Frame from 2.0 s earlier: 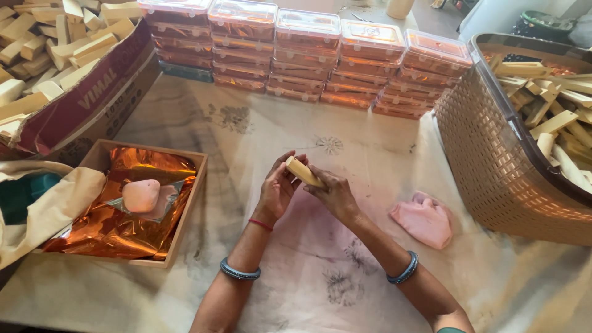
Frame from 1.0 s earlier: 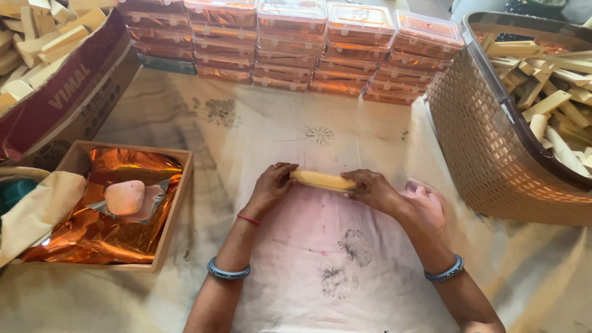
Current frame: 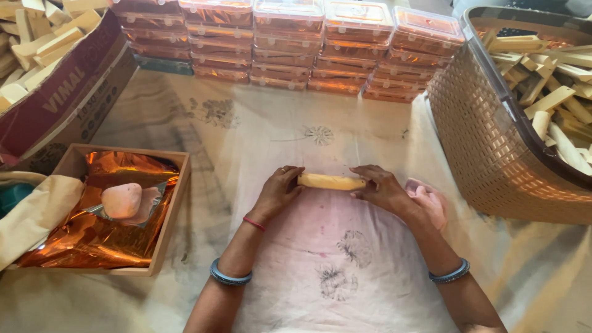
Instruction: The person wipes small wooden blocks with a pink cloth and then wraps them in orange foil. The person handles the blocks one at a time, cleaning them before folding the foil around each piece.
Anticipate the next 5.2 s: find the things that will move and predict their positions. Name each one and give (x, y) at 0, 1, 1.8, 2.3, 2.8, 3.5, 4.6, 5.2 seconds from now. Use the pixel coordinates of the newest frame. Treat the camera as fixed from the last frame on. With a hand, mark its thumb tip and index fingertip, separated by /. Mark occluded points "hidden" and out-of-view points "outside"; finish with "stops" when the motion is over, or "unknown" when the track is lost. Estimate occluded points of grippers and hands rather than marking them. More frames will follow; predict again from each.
small wooden block pair: (331, 182) (358, 164) (354, 178) stops
pink stone: (122, 200) (122, 200) (122, 200) (120, 215) (119, 195) (112, 195) stops
left hand: (302, 188)/(303, 169) (299, 191)/(295, 167) (300, 195)/(298, 174) (302, 195)/(300, 176) (298, 194)/(297, 177) (302, 196)/(303, 178) (128, 270)/(119, 247) (99, 233)/(101, 228)
right hand: (353, 198)/(351, 171) (364, 178)/(371, 154) (190, 202)/(187, 197) (145, 215)/(96, 209) (141, 211)/(121, 180) (138, 212)/(134, 205) (139, 199)/(136, 193) (135, 199)/(135, 191)

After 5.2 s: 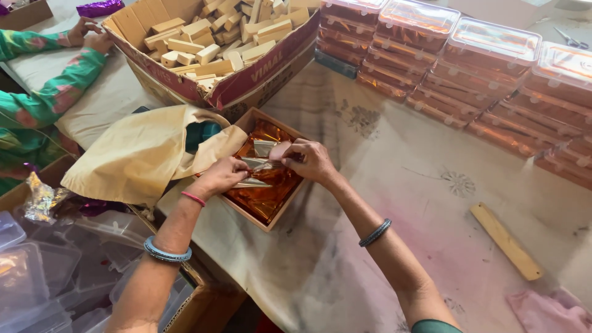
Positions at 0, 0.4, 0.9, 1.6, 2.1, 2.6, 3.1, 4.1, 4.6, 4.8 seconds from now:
orange and silver foil sheet: (257, 169) (261, 164) (260, 164) (255, 188) (261, 175) (282, 195) (409, 198) (465, 226) (452, 217) (444, 214)
pink stone: (279, 153) (279, 153) (282, 153) (286, 153) (249, 133) (257, 162) (274, 167) stops
left hand: (248, 175)/(249, 171) (245, 163)/(244, 168) (259, 162)/(254, 158) (289, 165)/(285, 139) (261, 143)/(245, 117) (267, 172)/(255, 149) (285, 181)/(283, 145) (427, 201)/(416, 196) (437, 216)/(442, 215) (428, 214)/(428, 216)
right hand: (285, 162)/(286, 155) (282, 171)/(283, 162) (267, 174)/(261, 155) (286, 189)/(278, 181) (286, 190)/(278, 181) (317, 193)/(304, 185) (430, 200)/(422, 200) (481, 235)/(492, 220) (474, 235)/(469, 230) (463, 242)/(457, 243)

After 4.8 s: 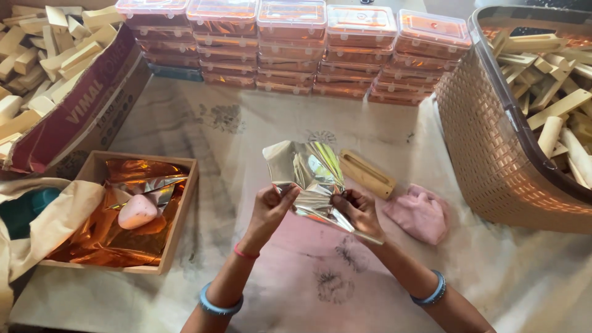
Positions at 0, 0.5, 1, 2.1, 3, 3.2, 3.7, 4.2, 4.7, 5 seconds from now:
orange and silver foil sheet: (313, 183) (309, 213) (313, 218) (308, 216) (303, 202) (309, 198) (310, 197) (307, 212) (308, 210) (310, 196)
left hand: (297, 191)/(299, 192) (291, 187)/(287, 189) (294, 188)/(289, 193) (311, 184)/(315, 178) (281, 204)/(266, 176) (272, 183)/(263, 164) (316, 173)/(310, 183) (311, 181)/(315, 179) (324, 213)/(318, 181) (317, 207)/(319, 181)
right hand: (337, 199)/(334, 201) (329, 207)/(333, 199) (304, 204)/(298, 190) (302, 228)/(301, 199) (297, 212)/(297, 185) (323, 190)/(306, 175) (322, 195)/(323, 178) (292, 268)/(277, 250) (344, 201)/(345, 190) (359, 182)/(364, 166)

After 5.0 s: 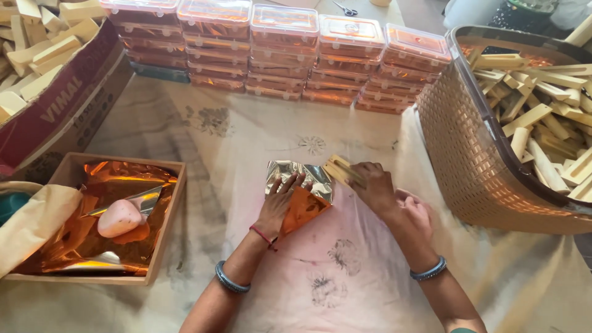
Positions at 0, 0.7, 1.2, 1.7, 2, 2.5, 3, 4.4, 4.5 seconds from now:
small wooden block pair: (346, 172) (345, 172) (351, 164) (345, 166) (346, 169) (292, 184) (288, 176) stops
orange and silver foil sheet: (300, 196) (297, 196) (297, 198) (299, 198) (299, 199) (298, 202) (291, 211) (292, 217) (292, 217)
left hand: (307, 207)/(309, 182) (308, 219)/(309, 195) (320, 231)/(314, 193) (320, 233)/(314, 193) (319, 225)/(314, 192) (305, 221)/(309, 197) (318, 248)/(318, 215) (317, 253)/(317, 221) (317, 254)/(317, 222)
right hand: (348, 182)/(352, 167) (351, 188)/(350, 174) (362, 177)/(366, 154) (345, 177)/(351, 157) (348, 180)/(352, 160) (302, 194)/(295, 170) (297, 187)/(293, 166) (301, 184)/(302, 168) (301, 184)/(302, 169)

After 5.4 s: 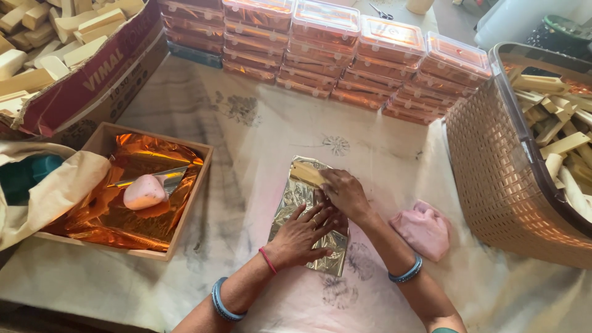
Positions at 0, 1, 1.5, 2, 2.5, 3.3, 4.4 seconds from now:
small wooden block pair: (313, 176) (311, 181) (313, 184) (320, 184) (328, 187) (319, 186) hidden
left hand: (333, 252)/(335, 220) (331, 252)/(335, 220) (332, 254)/(335, 219) (305, 180)/(307, 168) (308, 185)/(314, 171) (307, 181)/(306, 165) (295, 192)/(307, 172)
right hand: (324, 186)/(321, 172) (319, 190)/(316, 172) (321, 193)/(318, 174) (324, 192)/(319, 173) (332, 171)/(333, 158) (331, 189)/(330, 184) (337, 187)/(337, 178)

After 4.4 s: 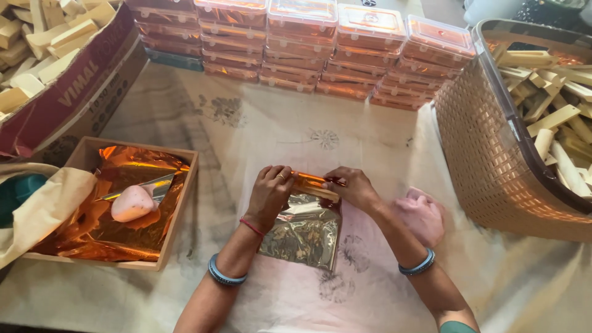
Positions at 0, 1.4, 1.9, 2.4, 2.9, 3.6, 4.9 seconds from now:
orange and silver foil sheet: (304, 215) (324, 196) (326, 195) (327, 192) (326, 191) (332, 184) (324, 184)
left hand: (285, 193)/(294, 172) (300, 183)/(302, 158) (306, 181)/(306, 170) (304, 183)/(307, 170) (303, 183)/(303, 161) (300, 184)/(304, 171) (293, 185)/(301, 173)
right hand: (327, 184)/(327, 175) (343, 189)/(344, 175) (343, 192)/(346, 177) (343, 189)/(346, 173) (344, 187)/(343, 175) (353, 192)/(344, 179) (344, 193)/(341, 177)

